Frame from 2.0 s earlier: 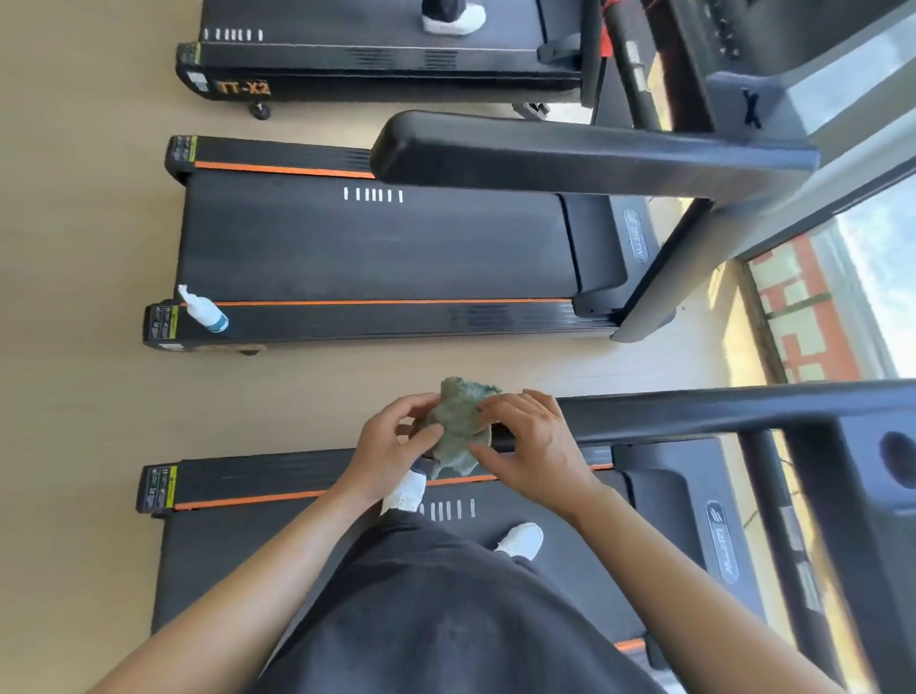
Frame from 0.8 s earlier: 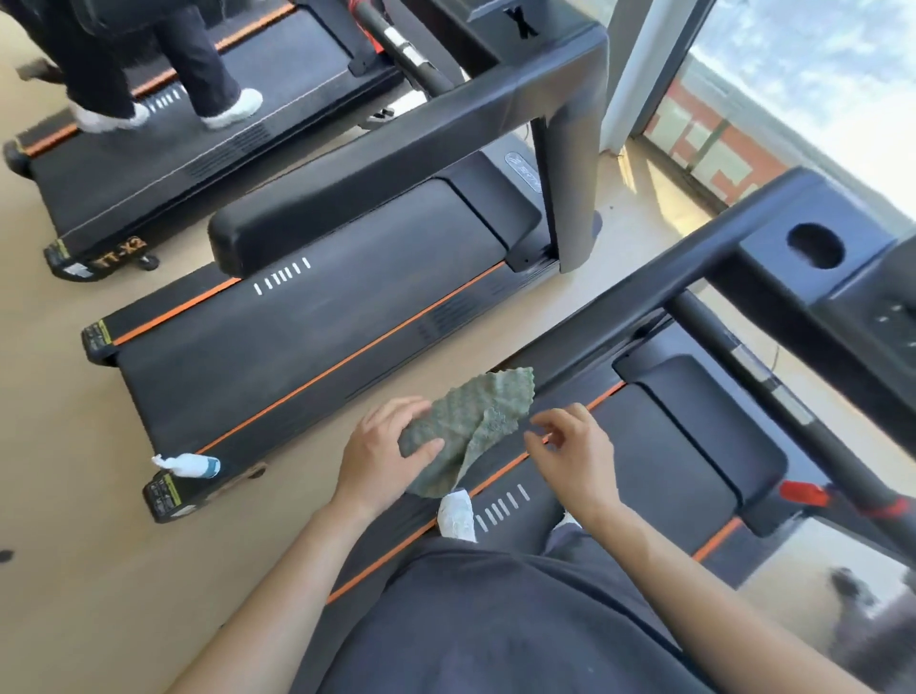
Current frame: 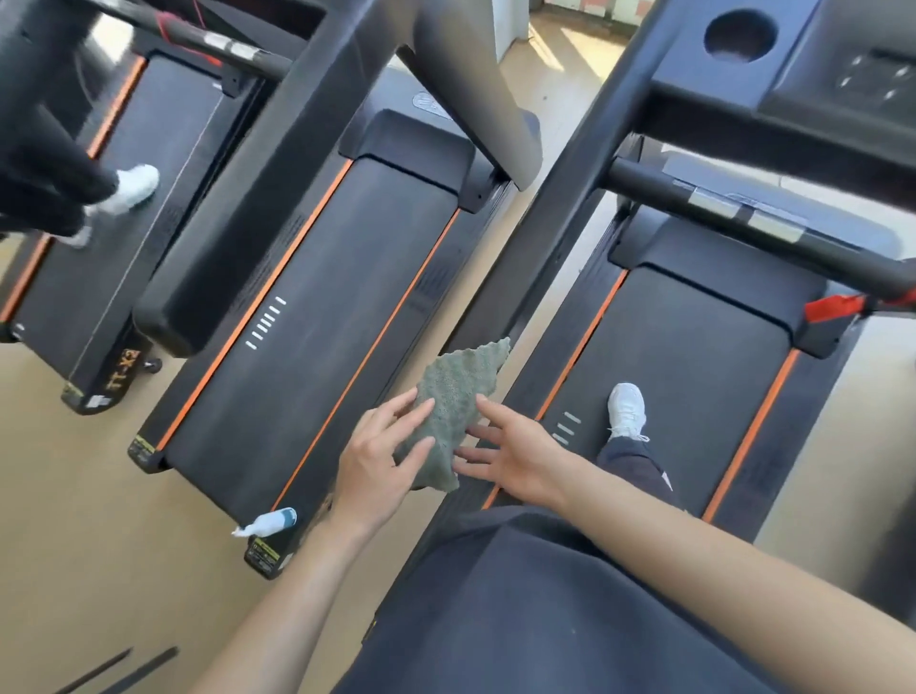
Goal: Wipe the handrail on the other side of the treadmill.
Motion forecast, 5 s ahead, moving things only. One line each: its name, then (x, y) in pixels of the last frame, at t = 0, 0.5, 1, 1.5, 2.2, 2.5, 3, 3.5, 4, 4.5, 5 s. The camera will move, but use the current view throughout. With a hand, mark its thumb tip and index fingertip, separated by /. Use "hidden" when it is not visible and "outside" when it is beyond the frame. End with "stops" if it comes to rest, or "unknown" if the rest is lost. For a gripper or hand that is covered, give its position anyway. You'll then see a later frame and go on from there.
green cleaning cloth: (455, 406) (484, 367) (533, 276) (565, 207) (575, 198) (558, 229) (498, 335) (445, 421) (446, 421) (499, 331) (559, 229)
left hand: (427, 440)/(428, 401) (467, 399)/(475, 354) (533, 294)/(544, 249) (583, 211)/(600, 168) (581, 214)/(601, 167) (561, 251)/(581, 200) (493, 359)/(510, 307) (431, 457)/(443, 405) (432, 455)/(436, 413) (485, 364)/(489, 313) (553, 246)/(549, 195)
right hand: (471, 400)/(460, 408) (504, 348)/(494, 349) (559, 259)/(547, 266) (598, 202)/(578, 219) (593, 203)/(599, 188) (566, 248)/(567, 234) (508, 356)/(505, 331) (452, 443)/(447, 430) (462, 429)/(455, 408) (514, 337)/(512, 310) (574, 233)/(574, 212)

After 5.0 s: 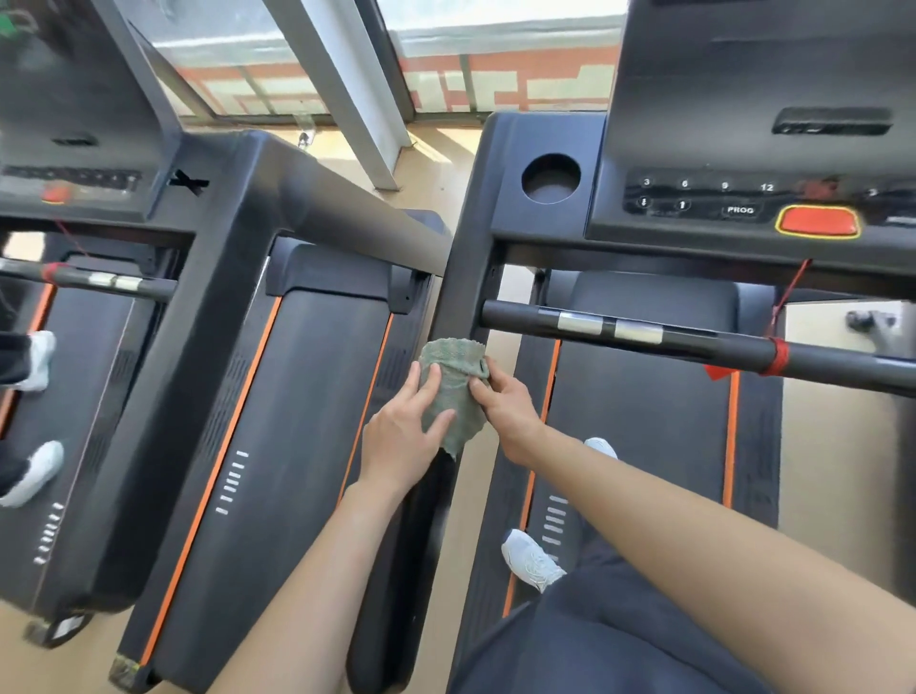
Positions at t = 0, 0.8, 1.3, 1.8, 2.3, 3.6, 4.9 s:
green cleaning cloth: (454, 385) (431, 396) (445, 332) (461, 265) (466, 251) (381, 558) (361, 632)
left hand: (450, 409)/(433, 361) (414, 430)/(406, 406) (435, 366)/(428, 347) (450, 280)/(449, 278) (453, 263)/(459, 269) (365, 599)/(369, 563) (350, 646)/(348, 621)
right hand: (469, 382)/(465, 360) (446, 403)/(423, 379) (439, 327)/(431, 301) (443, 251)/(452, 253) (445, 239)/(456, 248) (365, 561)/(380, 545) (363, 628)/(359, 595)

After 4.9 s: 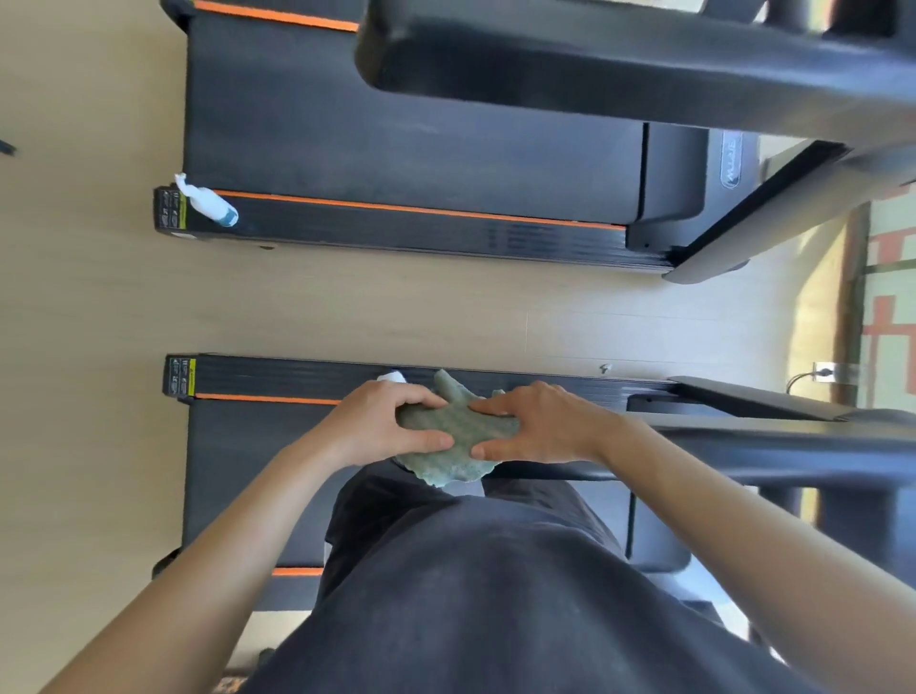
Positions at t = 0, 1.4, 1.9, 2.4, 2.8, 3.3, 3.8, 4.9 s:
green cleaning cloth: (455, 434) (832, 465) (811, 469) (757, 542) (624, 556) (524, 485) (440, 472) (428, 458)
left hand: (456, 443)/(454, 409) (816, 480)/(820, 430) (757, 475)/(772, 465) (740, 530)/(737, 522) (617, 581)/(633, 565) (512, 424)/(505, 410) (520, 429)/(503, 404) (533, 463)/(507, 411)
right hand: (471, 448)/(467, 400) (847, 481)/(862, 441) (811, 509)/(821, 494) (749, 574)/(746, 561) (625, 551)/(617, 535) (531, 496)/(534, 473) (465, 477)/(441, 440) (483, 460)/(443, 438)

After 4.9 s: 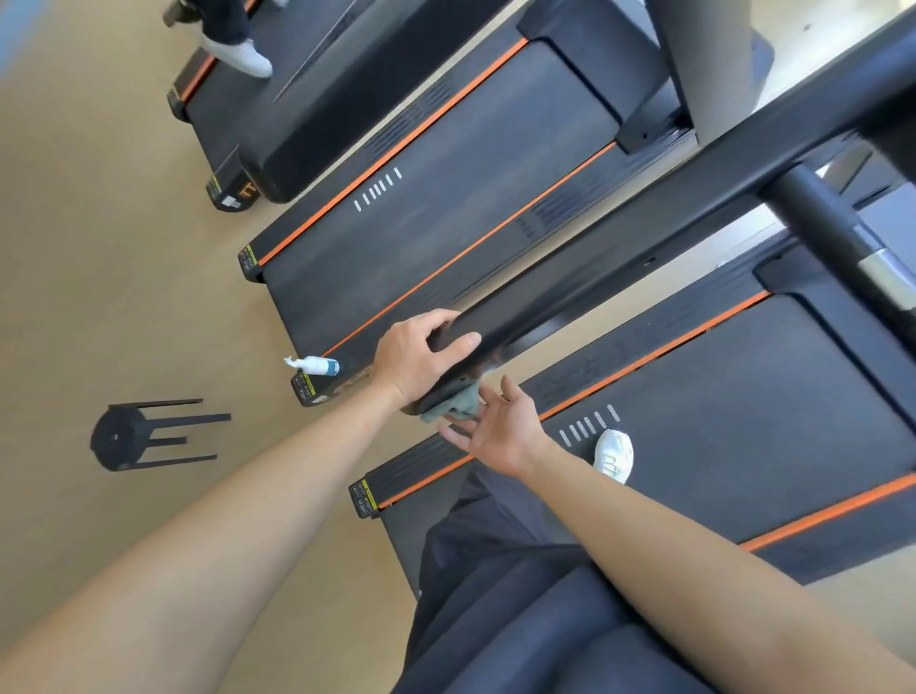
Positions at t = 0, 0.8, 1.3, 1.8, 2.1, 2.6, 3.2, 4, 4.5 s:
green cleaning cloth: (455, 405) (629, 305) (563, 342) (660, 284) (670, 277) (579, 334) (709, 257) outside (830, 182)
left hand: (473, 332)/(460, 318) (513, 322)/(494, 287) (516, 318)/(495, 286) (513, 317)/(491, 285) (512, 319)/(492, 286) (512, 317)/(490, 286) (516, 319)/(492, 286) (620, 264)/(619, 212) (703, 229)/(701, 153)
right hand: (502, 380)/(462, 384) (674, 297)/(640, 284) (611, 324)/(565, 326) (709, 267)/(665, 261) (709, 266)/(667, 262) (627, 315)/(582, 317) (718, 244)/(703, 239) (895, 251)/(907, 215) (824, 212)/(843, 185)

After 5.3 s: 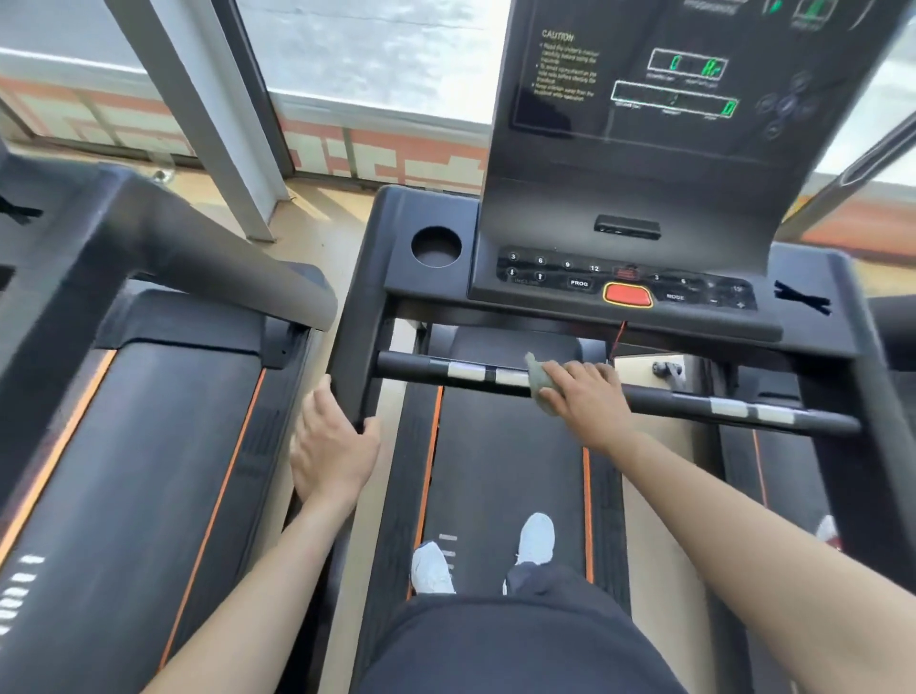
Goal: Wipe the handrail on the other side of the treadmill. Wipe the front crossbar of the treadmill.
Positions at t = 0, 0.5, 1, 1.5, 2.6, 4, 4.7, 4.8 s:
green cleaning cloth: (540, 381) (569, 372) (403, 357) (434, 364) (599, 401) (521, 408) (415, 396) (419, 395)
left hand: (367, 422)/(324, 382) (371, 427)/(324, 383) (374, 425)/(325, 381) (375, 423)/(326, 381) (587, 409)/(587, 406) (507, 395)/(522, 391) (379, 372)/(412, 376) (391, 371)/(419, 371)
right hand: (547, 385)/(550, 368) (579, 382)/(572, 377) (413, 358)/(408, 357) (440, 384)/(434, 359) (586, 417)/(581, 397) (594, 408)/(592, 383) stops

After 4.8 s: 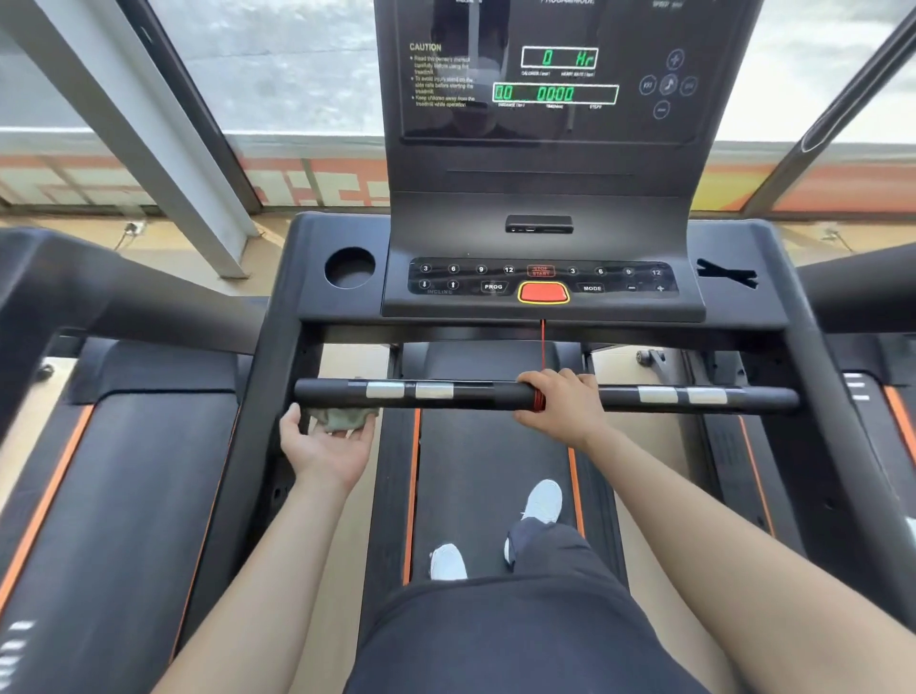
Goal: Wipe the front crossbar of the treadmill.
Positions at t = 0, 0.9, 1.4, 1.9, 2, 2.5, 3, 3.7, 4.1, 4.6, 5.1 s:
green cleaning cloth: (341, 419) (496, 420) (353, 422) (369, 409) (356, 399) (328, 378) (436, 384) (508, 371) (498, 400) (573, 413) (683, 320)
left hand: (304, 399)/(341, 395) (454, 390)/(495, 394) (308, 414)/(353, 402) (328, 413)/(367, 405) (323, 397)/(359, 394) (390, 420)/(362, 389) (456, 442)/(454, 397) (520, 423)/(525, 394) (486, 407)/(492, 401) (523, 399)/(534, 392) (606, 333)/(619, 331)
right hand: (517, 412)/(520, 387) (540, 415)/(522, 379) (531, 413)/(522, 384) (529, 414)/(522, 382) (528, 414)/(522, 382) (527, 413)/(521, 382) (528, 415)/(522, 384) (532, 416)/(529, 384) (518, 419)/(520, 384) (607, 425)/(605, 421) (717, 344)/(714, 340)

